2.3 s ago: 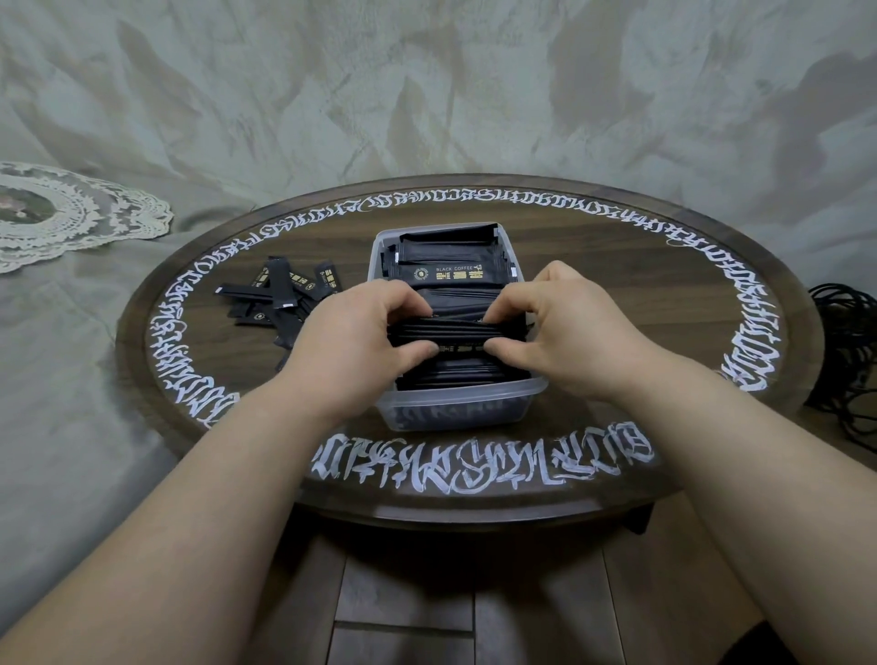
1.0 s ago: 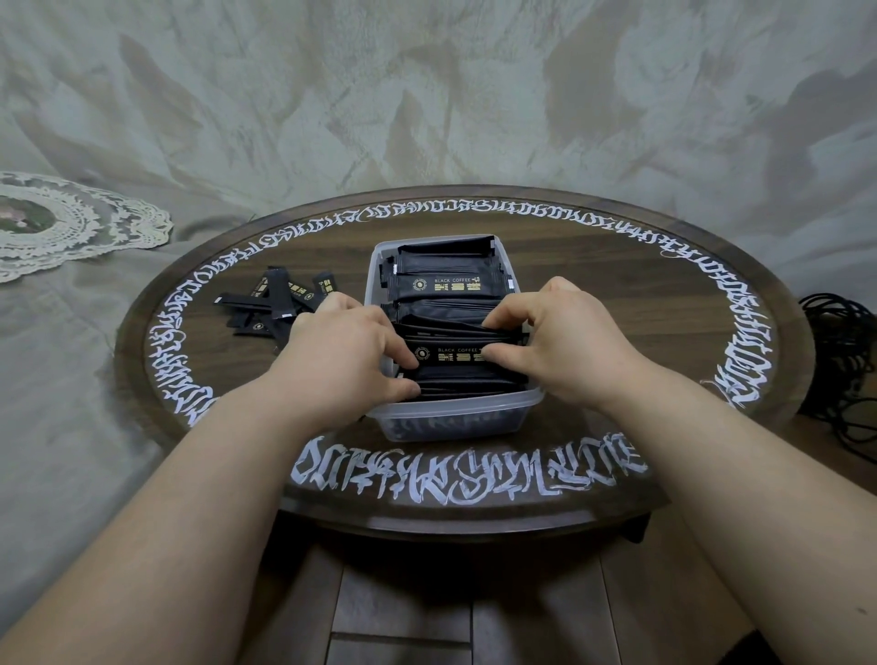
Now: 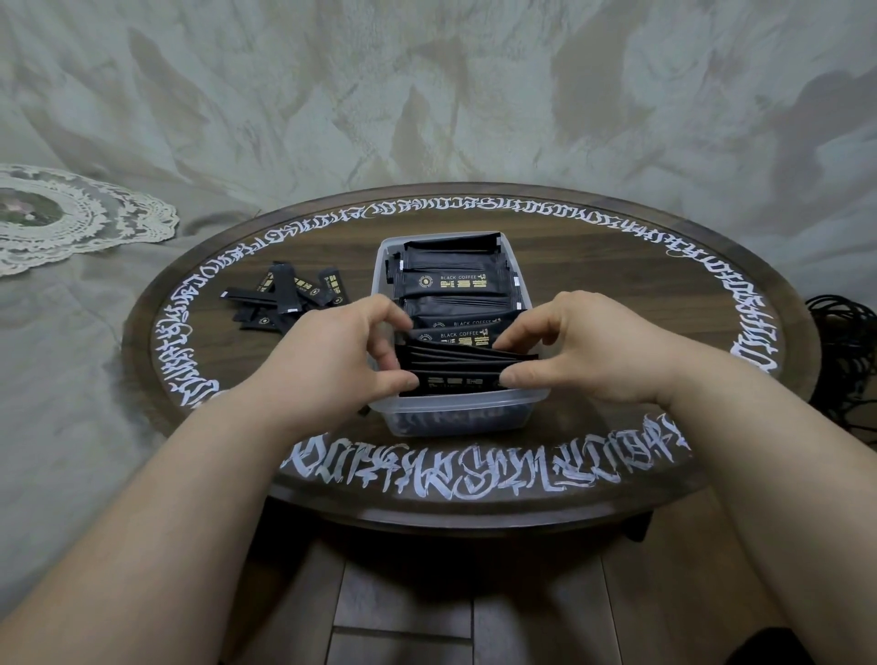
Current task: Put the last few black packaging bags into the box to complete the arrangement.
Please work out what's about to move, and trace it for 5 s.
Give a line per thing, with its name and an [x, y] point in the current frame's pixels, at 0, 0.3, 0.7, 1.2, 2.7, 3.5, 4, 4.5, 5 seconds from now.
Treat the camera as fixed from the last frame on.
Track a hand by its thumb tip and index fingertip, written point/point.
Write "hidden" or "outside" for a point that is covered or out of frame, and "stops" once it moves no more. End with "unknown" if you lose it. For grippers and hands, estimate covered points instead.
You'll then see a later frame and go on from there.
left hand: [421, 378]/[416, 331] [426, 380]/[424, 347] [424, 362]/[438, 334] [422, 361]/[435, 349] [400, 336]/[411, 308] [406, 345]/[435, 335] [405, 355]/[421, 342] [429, 356]/[446, 336] [438, 373]/[444, 338]
right hand: [493, 378]/[483, 354] [500, 376]/[488, 359] [494, 365]/[489, 364] [496, 370]/[491, 363] [501, 357]/[496, 362] [509, 316]/[491, 306] [516, 331]/[498, 341] [497, 351]/[489, 348] [491, 382]/[481, 347]

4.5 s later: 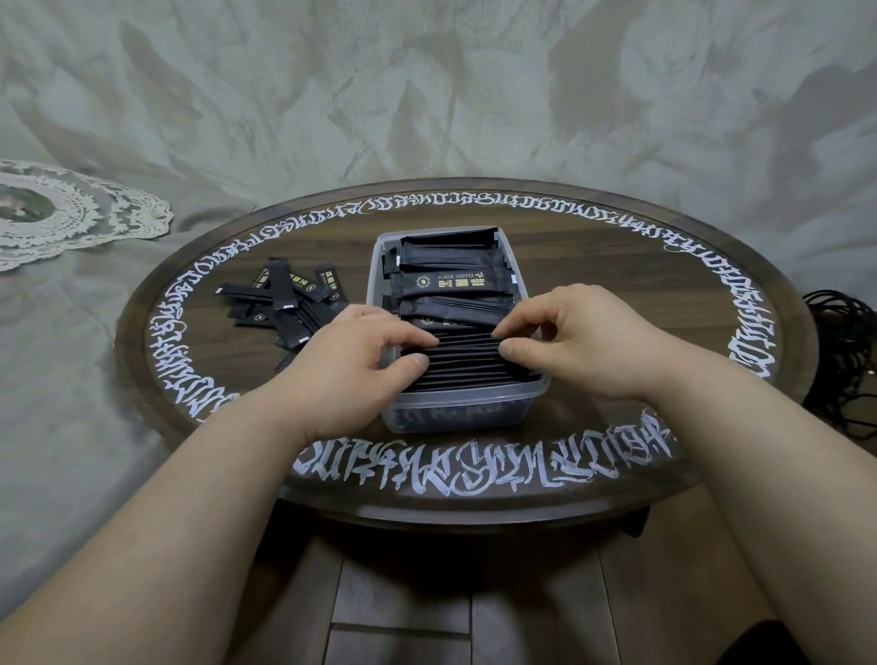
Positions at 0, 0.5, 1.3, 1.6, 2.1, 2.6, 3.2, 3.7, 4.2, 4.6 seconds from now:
small stack of black sachets: [455, 310] [455, 310] [440, 316] [438, 323] [446, 329] [441, 333] [439, 341] [442, 344] [449, 347] hidden
black coffee sachet with gold print: [451, 281] [451, 281] [451, 281] [426, 279] [432, 287] [431, 301] [435, 319] [439, 324] stops
left hand: [426, 352]/[443, 331] [435, 368]/[441, 333] [389, 311]/[405, 294] [386, 316]/[406, 283] [390, 320]/[406, 280] [390, 325]/[404, 272] [367, 306]/[390, 289] [387, 325]/[413, 316] [421, 360]/[431, 328] [430, 371]/[438, 325]
right hand: [495, 346]/[486, 343] [489, 378]/[478, 342] [486, 310]/[475, 300] [471, 324]/[465, 302] [466, 337]/[463, 303] [471, 333]/[467, 312] [492, 334]/[480, 331] [483, 326]/[471, 329] [489, 329]/[470, 330] [480, 334]/[469, 333]

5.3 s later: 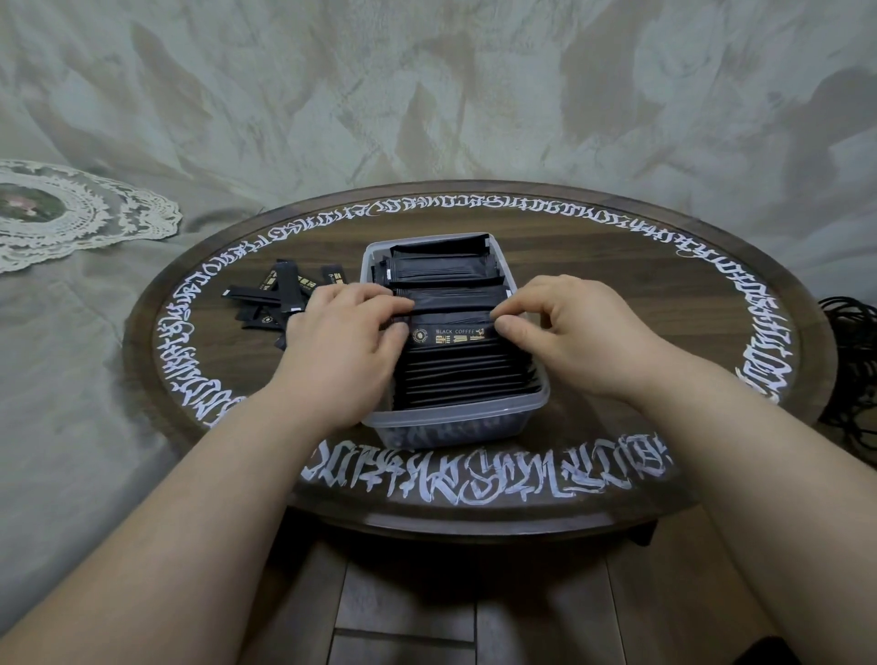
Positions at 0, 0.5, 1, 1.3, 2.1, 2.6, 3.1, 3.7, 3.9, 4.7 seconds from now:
small stack of black sachets: [448, 298] [448, 298] [448, 304] [446, 307] [448, 306] [446, 321] [447, 329] [448, 331] stops
left hand: [404, 310]/[415, 290] [409, 321]/[416, 319] [402, 322]/[399, 281] [397, 315]/[402, 281] [399, 324]/[412, 289] [402, 317]/[406, 295] [403, 319]/[401, 317] [402, 328]/[410, 322] [407, 315]/[429, 311] [416, 320]/[433, 312]
right hand: [492, 317]/[484, 315] [489, 324]/[475, 312] [496, 307]/[481, 298] [493, 310]/[476, 287] [497, 312]/[475, 300] [499, 312]/[474, 281] [497, 312]/[475, 297] [501, 309]/[475, 290] [491, 314]/[468, 298] [489, 314]/[477, 319]

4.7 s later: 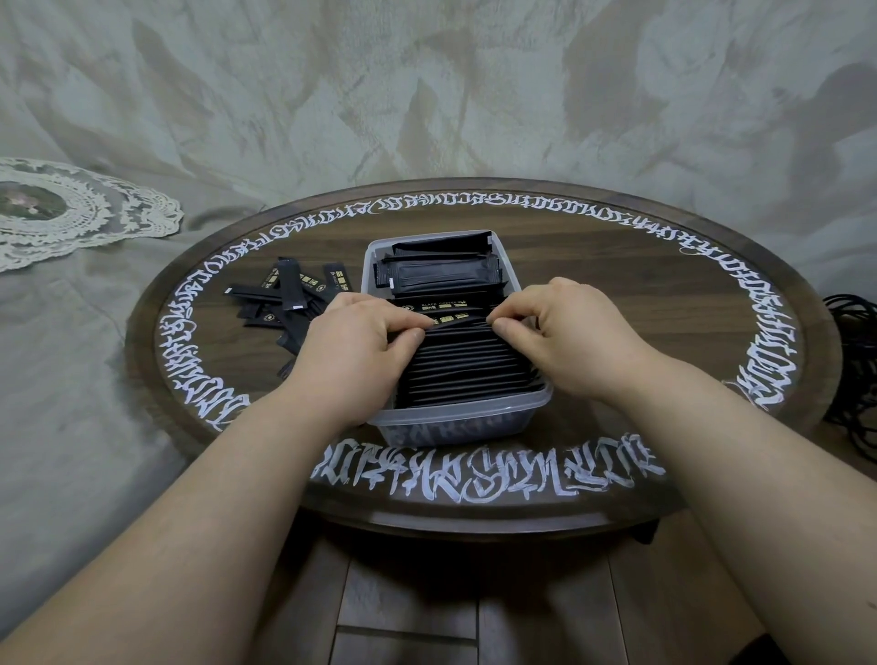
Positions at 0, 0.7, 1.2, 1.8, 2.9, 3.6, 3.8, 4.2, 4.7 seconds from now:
clear plastic box: [452, 341] [452, 341] [452, 341] [445, 363] stops
bundle of black sachets: [440, 273] [440, 273] [440, 273] [440, 273] [442, 303] [446, 315] [443, 316] [448, 328] [450, 331]
left hand: [418, 318]/[435, 310] [445, 345]/[441, 305] [372, 316]/[374, 279] [406, 352]/[394, 311] [404, 328]/[406, 322] [409, 342]/[415, 321] [404, 335]/[410, 328] [396, 335]/[427, 310] [426, 333]/[434, 307]
right hand: [491, 312]/[480, 317] [486, 348]/[476, 297] [479, 335]/[468, 308] [489, 321]/[484, 324] [479, 335]/[474, 288] [479, 330]/[478, 301] [478, 331]/[474, 295] [477, 341]/[472, 313] [477, 334]/[465, 306]

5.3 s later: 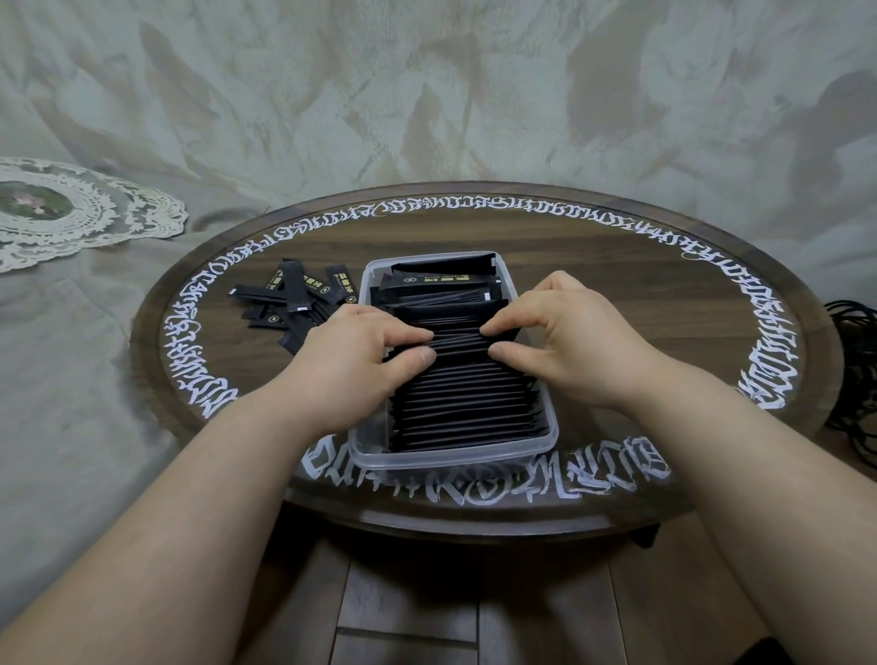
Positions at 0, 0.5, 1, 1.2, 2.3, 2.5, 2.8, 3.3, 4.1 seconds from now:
bundle of black sachets: [444, 296] [444, 296] [444, 296] [444, 296] [444, 296] [444, 296] [444, 296] [438, 319] [451, 334]
left hand: [428, 343]/[438, 325] [374, 345]/[420, 311] [387, 331]/[426, 315] [410, 333]/[432, 320] [418, 326]/[439, 328] [413, 316]/[415, 328] [381, 316]/[380, 281] [371, 326]/[384, 300] [394, 320]/[418, 311]
right hand: [487, 345]/[474, 321] [486, 336]/[474, 307] [483, 334]/[472, 326] [484, 334]/[473, 329] [489, 330]/[476, 331] [487, 329]/[477, 320] [494, 317]/[479, 315] [494, 320]/[478, 314] [495, 324]/[491, 305]

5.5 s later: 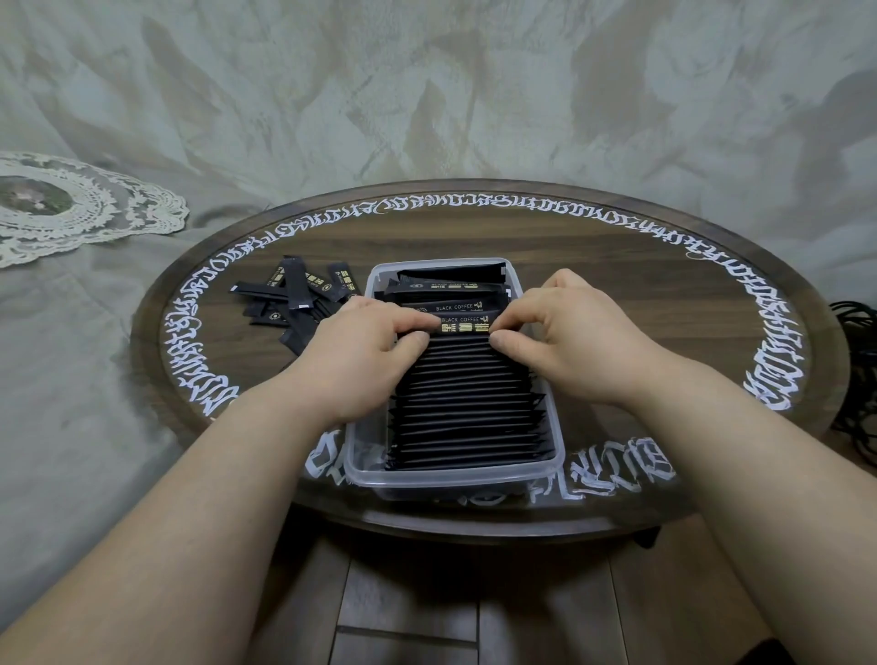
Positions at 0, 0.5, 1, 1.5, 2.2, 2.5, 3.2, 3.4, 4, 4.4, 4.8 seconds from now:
left hand: [423, 325]/[444, 310] [372, 308]/[384, 291] [383, 310]/[389, 280] [413, 310]/[417, 287] [424, 320]/[422, 308] [400, 295]/[413, 285] [401, 301]/[401, 266] [401, 301]/[402, 262] [402, 298]/[413, 263] [409, 300]/[416, 270] [407, 294]/[407, 255]
right hand: [488, 330]/[481, 330] [491, 320]/[478, 318] [493, 312]/[484, 320] [483, 296]/[470, 286] [477, 311]/[473, 297] [478, 296]/[484, 310] [480, 280]/[476, 261] [482, 280]/[476, 260] [473, 290]/[470, 280] [473, 299]/[467, 276] [481, 290]/[472, 271]

